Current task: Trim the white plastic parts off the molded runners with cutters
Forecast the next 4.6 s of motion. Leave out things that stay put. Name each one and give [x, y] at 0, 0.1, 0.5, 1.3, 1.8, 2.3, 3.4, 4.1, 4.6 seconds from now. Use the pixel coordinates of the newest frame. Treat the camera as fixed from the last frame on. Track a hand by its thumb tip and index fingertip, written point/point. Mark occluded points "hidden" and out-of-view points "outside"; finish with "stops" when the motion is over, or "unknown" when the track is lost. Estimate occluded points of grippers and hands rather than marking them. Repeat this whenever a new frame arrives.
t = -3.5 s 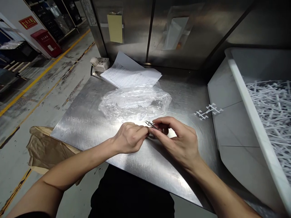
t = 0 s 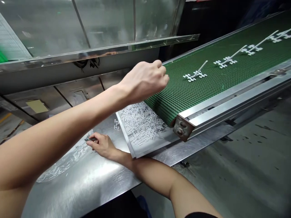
small metal cutters: [91, 139] [91, 140] [89, 140] [92, 139] [91, 144] [89, 146] [89, 145] [87, 150] [87, 151]
white plastic runner: hidden hidden [83, 136] [92, 146] [88, 153] [87, 153] [91, 153] stops
right hand: [86, 143]/[87, 141] [87, 142]/[88, 140] [87, 137]/[91, 140] [89, 139]/[94, 139] [90, 145]/[91, 143] [88, 148]/[88, 146] [89, 146]/[88, 146] [86, 151]/[87, 150] [87, 151]/[89, 152]

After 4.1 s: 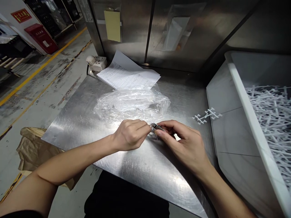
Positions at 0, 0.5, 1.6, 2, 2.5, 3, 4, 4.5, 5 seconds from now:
small metal cutters: [157, 127] [155, 127] [162, 123] [161, 124] [157, 125] [157, 127] [155, 128] [161, 122] [159, 125]
white plastic runner: [152, 131] [154, 133] [151, 122] [152, 123] [152, 123] [150, 123] [149, 125] [155, 129] [156, 132]
left hand: [147, 128]/[146, 133] [147, 130]/[146, 135] [146, 122]/[147, 128] [146, 123]/[146, 129] [145, 123]/[148, 126] [145, 122]/[145, 127] [146, 124]/[146, 127] [150, 128]/[149, 133] [151, 133]/[148, 139]
right hand: [156, 129]/[157, 127] [155, 129]/[156, 130] [165, 125]/[164, 125] [163, 126]/[163, 127] [160, 125]/[159, 129] [159, 128]/[159, 130] [156, 127]/[158, 133] [162, 123]/[162, 125] [160, 127]/[160, 128]

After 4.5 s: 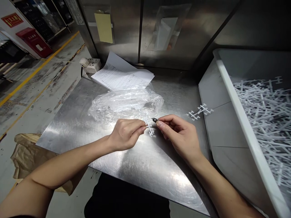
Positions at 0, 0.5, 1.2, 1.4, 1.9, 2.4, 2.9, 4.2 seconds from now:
small metal cutters: [155, 121] [153, 123] [153, 125] [152, 124] [152, 123] [150, 127] [150, 127] [153, 125]
white plastic runner: [150, 128] [151, 131] [152, 132] [152, 132] [151, 131] [151, 133] [152, 133] [146, 123]
left hand: [145, 127]/[144, 132] [146, 132]/[144, 138] [146, 133]/[147, 137] [146, 133]/[145, 138] [146, 132]/[145, 137] [145, 133]/[144, 137] [148, 133]/[144, 137] [143, 123]/[142, 129]
right hand: [156, 121]/[156, 123] [155, 125]/[155, 126] [155, 126]/[154, 127] [153, 125]/[153, 128] [153, 124]/[154, 128] [152, 128]/[152, 129] [152, 127]/[152, 132] [156, 126]/[155, 127]

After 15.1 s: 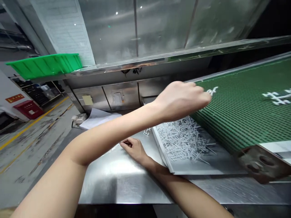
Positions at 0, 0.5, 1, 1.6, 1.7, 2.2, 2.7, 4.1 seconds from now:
small metal cutters: [126, 142] [125, 138] [125, 138] [121, 144] [121, 144] [121, 145] [121, 145] [120, 147]
white plastic runner: [211, 93] [112, 128] [116, 148] [119, 150] [119, 150] [120, 151] [121, 151] [122, 153]
left hand: [187, 94]/[184, 102] [111, 130]/[115, 130] [115, 147]/[116, 149] [118, 150]/[119, 152] [118, 150]/[119, 152] [119, 151]/[120, 154] [119, 151]/[119, 157] [119, 152]/[118, 158]
right hand: [121, 143]/[122, 145] [124, 138]/[126, 142] [124, 140]/[125, 136] [122, 145]/[121, 144] [122, 146]/[121, 144] [122, 146]/[121, 146] [121, 145]/[122, 149] [120, 146]/[121, 151]

